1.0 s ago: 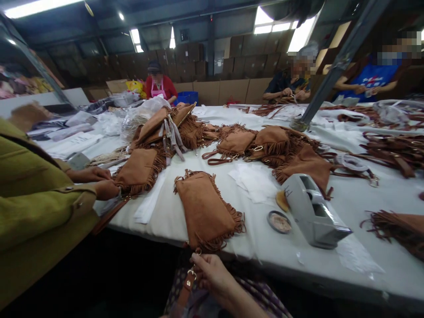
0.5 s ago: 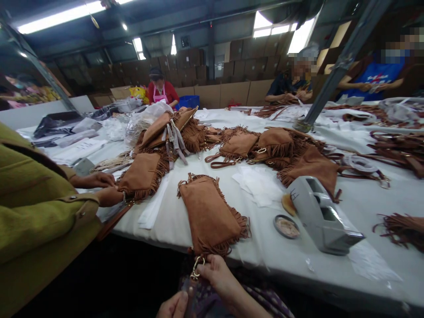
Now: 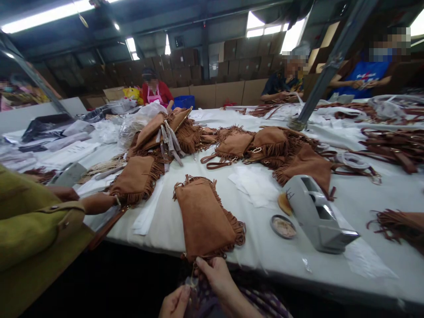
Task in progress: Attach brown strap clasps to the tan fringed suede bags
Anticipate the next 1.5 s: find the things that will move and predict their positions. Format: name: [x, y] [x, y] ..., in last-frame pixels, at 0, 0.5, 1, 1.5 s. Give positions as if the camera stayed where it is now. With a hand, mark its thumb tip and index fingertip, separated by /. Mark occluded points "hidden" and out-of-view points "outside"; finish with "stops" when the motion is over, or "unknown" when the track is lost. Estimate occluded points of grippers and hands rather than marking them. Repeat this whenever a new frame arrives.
left hand: [189, 283]/[195, 301] [191, 266]/[199, 265] [190, 264]/[193, 265] [186, 262]/[187, 267]
right hand: [196, 255]/[196, 270] [197, 257]/[196, 267] [198, 262]/[196, 267] [190, 263]/[193, 277]

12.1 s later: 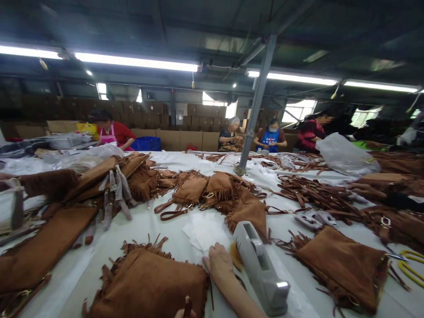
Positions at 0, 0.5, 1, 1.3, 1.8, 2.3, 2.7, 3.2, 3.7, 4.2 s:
small white tissue wrapper: hidden hidden [204, 290] [207, 299] [203, 292] [201, 293] [200, 295] [200, 304] [201, 299] [201, 300]
right hand: [209, 256]/[210, 255] [215, 252]/[211, 253] [203, 285]/[204, 290] [204, 304]/[204, 307] [203, 296]/[203, 302] [201, 299]/[198, 309] [201, 305]/[198, 312] [202, 302]/[202, 316] [203, 300]/[200, 309] [201, 304]/[198, 312]

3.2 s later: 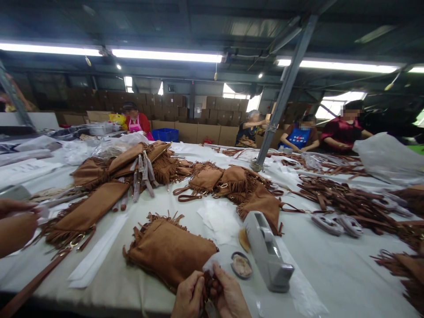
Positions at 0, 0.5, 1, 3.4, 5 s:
small white tissue wrapper: [212, 265] [213, 262] [213, 263] outside outside
left hand: [204, 275]/[208, 287] [203, 276]/[208, 287] [202, 275]/[206, 288] outside unknown
right hand: [214, 263]/[213, 274] [215, 262]/[211, 269] [213, 265]/[209, 272] [182, 313]/[183, 305] outside

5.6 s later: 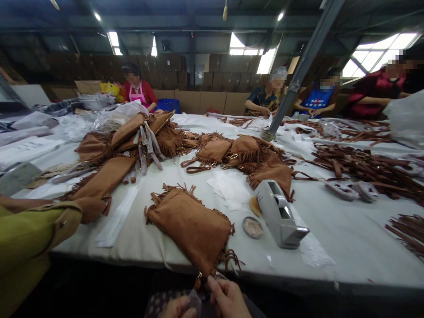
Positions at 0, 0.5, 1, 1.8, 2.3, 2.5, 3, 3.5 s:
small white tissue wrapper: [194, 302] [197, 291] [201, 292] [198, 281] [197, 281] [195, 284] [194, 279] [197, 277]
right hand: [208, 271]/[210, 295] [204, 268]/[209, 284] [206, 278]/[206, 295] [204, 272]/[209, 292] [201, 270]/[204, 287] [197, 268]/[203, 283] [197, 270]/[201, 289] [197, 268]/[202, 290]

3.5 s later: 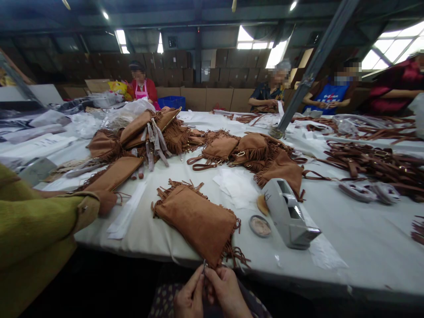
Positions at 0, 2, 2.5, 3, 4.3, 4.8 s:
piece of clear tape: hidden hidden [317, 240] [310, 264] [213, 272] hidden
right hand: [203, 264]/[208, 285] [309, 220]/[304, 227] [324, 243]/[315, 245] [303, 260]/[301, 268] [215, 270]/[216, 281] [216, 266]/[226, 264]

